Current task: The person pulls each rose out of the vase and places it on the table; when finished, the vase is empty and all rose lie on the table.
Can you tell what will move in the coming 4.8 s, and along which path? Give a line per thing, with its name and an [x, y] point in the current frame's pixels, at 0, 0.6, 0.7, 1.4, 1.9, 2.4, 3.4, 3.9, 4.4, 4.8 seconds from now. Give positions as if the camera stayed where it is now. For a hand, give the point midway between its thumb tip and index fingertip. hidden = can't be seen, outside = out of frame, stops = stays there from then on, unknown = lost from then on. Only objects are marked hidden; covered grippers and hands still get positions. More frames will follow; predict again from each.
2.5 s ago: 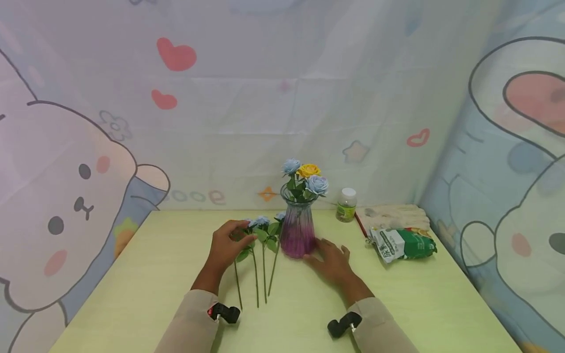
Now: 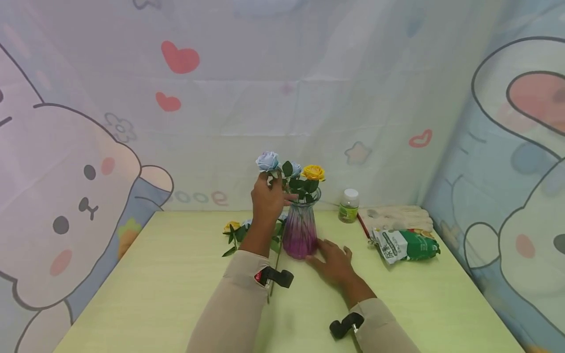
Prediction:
light blue rose: [275, 176] [266, 179] [265, 183] [265, 181] [260, 180] [239, 185] [232, 206] [220, 224] [216, 238] [218, 242]
left hand: [277, 169] [274, 183] [276, 185] [280, 188] [280, 190] [263, 185] [241, 205] [229, 227] [223, 238] [223, 243]

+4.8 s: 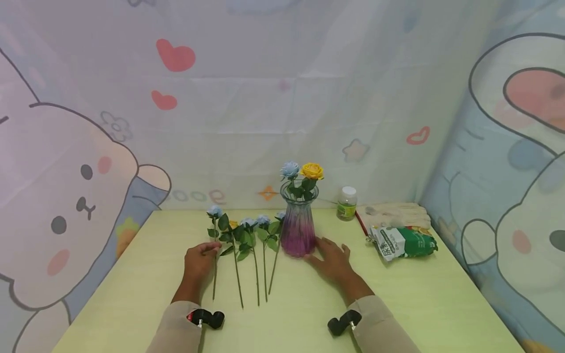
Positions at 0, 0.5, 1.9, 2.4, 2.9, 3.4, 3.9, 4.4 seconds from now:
left hand: [222, 242] [216, 244] [226, 229] [250, 209] [273, 192] [286, 186] [290, 182] [281, 175]

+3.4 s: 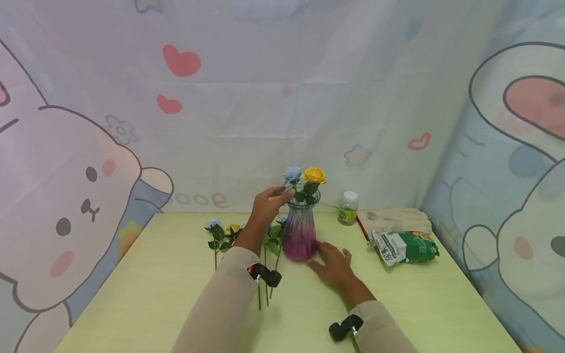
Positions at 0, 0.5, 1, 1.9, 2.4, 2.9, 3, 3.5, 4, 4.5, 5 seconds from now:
light blue rose: [295, 188] [294, 189] [292, 184] [280, 179] [272, 175] [269, 177] [265, 178] [262, 172] [259, 172] [249, 176] [240, 187]
left hand: [288, 189] [292, 186] [283, 178] [276, 174] [271, 183] [275, 181] [276, 181] [268, 179] [269, 180] [267, 181] [261, 184]

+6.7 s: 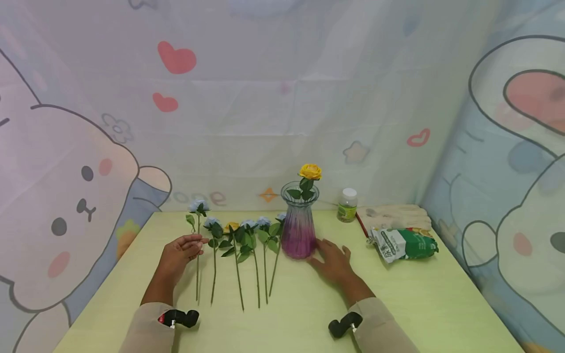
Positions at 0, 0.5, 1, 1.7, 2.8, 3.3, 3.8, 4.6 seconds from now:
light blue rose: [199, 236] [201, 245] [195, 244] [200, 248] stops
left hand: [207, 235] [209, 245] [200, 244] [206, 249] [230, 228] [259, 208] [285, 193] [301, 187]

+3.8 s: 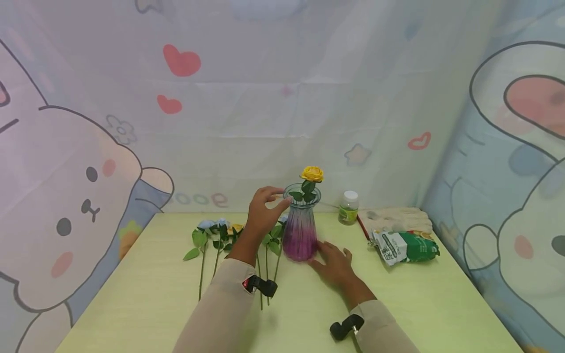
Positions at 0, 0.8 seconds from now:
left hand: [287, 195] [303, 189]

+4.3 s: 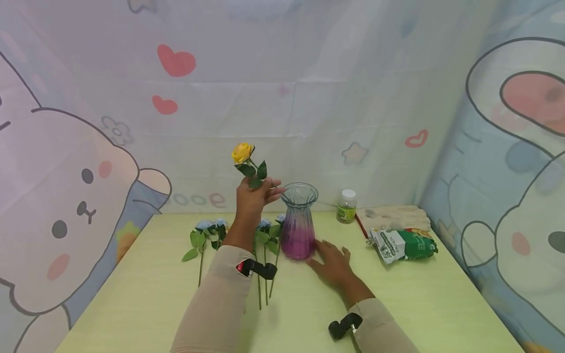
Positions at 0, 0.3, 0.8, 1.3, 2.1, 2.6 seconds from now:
yellow rose: [260, 178] [265, 176] [260, 174] [250, 175] [229, 195] [221, 202]
left hand: [268, 177] [275, 183] [275, 180] [267, 179] [244, 189] [229, 200]

